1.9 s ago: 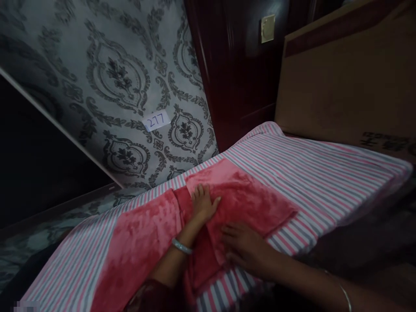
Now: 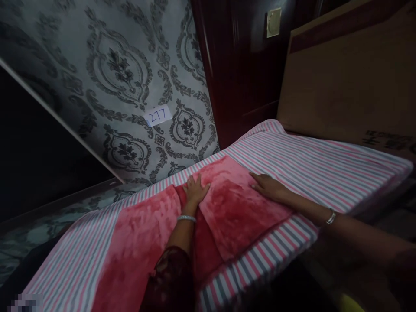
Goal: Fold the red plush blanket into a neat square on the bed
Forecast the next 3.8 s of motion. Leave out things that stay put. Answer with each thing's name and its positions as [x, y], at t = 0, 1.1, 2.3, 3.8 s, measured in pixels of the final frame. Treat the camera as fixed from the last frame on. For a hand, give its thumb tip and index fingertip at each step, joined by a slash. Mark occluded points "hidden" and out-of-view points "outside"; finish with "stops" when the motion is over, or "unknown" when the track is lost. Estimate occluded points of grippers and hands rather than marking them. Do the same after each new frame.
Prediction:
red plush blanket: [192, 225] [201, 231] [142, 281] [167, 247]
left hand: [209, 183]/[198, 174] [184, 225]/[181, 208] [87, 269]/[118, 258] [129, 258]/[141, 246]
right hand: [251, 185]/[249, 173] [265, 188]/[258, 186] [106, 263]/[114, 237] [201, 200]/[197, 193]

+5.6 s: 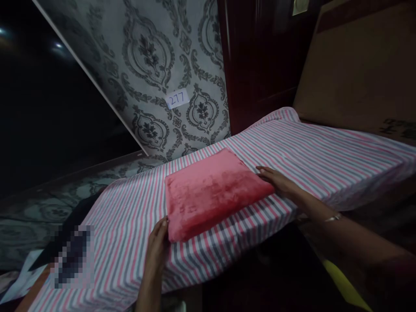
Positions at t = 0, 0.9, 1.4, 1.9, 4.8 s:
left hand: [170, 221]/[169, 218] [180, 216]/[178, 215] [182, 220]/[175, 214] [179, 218]/[175, 211] [170, 180]/[173, 180]
right hand: [260, 172]/[256, 171] [257, 181]/[256, 176] [260, 185]/[262, 183] [261, 185]/[262, 185] [228, 159]/[230, 162]

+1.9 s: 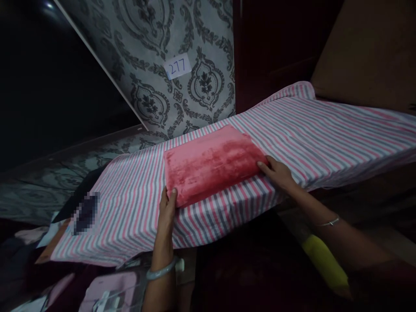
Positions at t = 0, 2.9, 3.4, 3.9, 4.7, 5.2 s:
left hand: [174, 188]/[172, 183] [168, 154]/[172, 155] unknown
right hand: [258, 162]/[259, 163] [227, 136]/[229, 140] [229, 137]/[229, 138] [223, 128]/[223, 130] [226, 130]/[226, 131] [227, 128]/[225, 126]

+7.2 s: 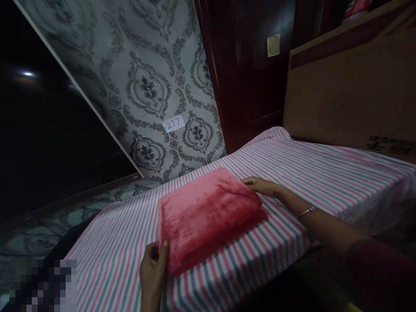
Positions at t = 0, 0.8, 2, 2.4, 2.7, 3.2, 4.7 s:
left hand: [168, 240]/[163, 247] [160, 261]/[163, 265] [170, 264]/[168, 269] [169, 263]/[168, 268] [174, 276]/[166, 278] [180, 266]/[177, 267] [178, 263]/[174, 274]
right hand: [239, 192]/[236, 194] [254, 201]/[245, 197] [260, 204]/[258, 203] [258, 199]/[260, 197] [266, 207]/[264, 203] [263, 212]/[263, 209] [265, 215]/[266, 216]

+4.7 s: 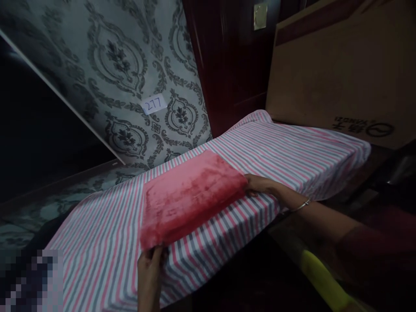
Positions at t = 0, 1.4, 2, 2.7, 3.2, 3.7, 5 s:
red plush blanket: [188, 196] [188, 198] [195, 196] [195, 196] [193, 198] [195, 201] [198, 199]
left hand: [164, 240]/[161, 251] [152, 247]/[151, 249] [145, 241]/[150, 231] [147, 244]/[145, 241] [144, 211]/[152, 206] [148, 187]/[145, 183] [155, 206]/[150, 196]
right hand: [244, 191]/[245, 192] [241, 190]/[244, 190] [243, 181]/[239, 174] [237, 179]/[236, 176] [221, 165]/[215, 165] [206, 159]/[206, 151] [213, 164]/[211, 153]

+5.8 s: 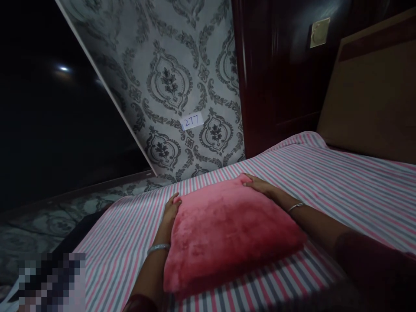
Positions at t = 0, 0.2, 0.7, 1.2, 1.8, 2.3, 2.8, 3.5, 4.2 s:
red plush blanket: [229, 232] [229, 231] [231, 230] [232, 231] [231, 228] [229, 228] [228, 224] [225, 223] [230, 225]
left hand: [182, 201]/[179, 193] [180, 200]/[177, 193] [185, 196]/[179, 189] [220, 213]/[214, 198] [199, 206]/[188, 198] [196, 212]/[188, 203] unknown
right hand: [243, 186]/[238, 179] [243, 183]/[240, 173] [241, 178]/[242, 167] [229, 199]/[228, 185] [231, 196]/[230, 184] [234, 202]/[231, 190] [234, 240]/[226, 219] [271, 230]/[259, 213] [294, 248]/[287, 221]

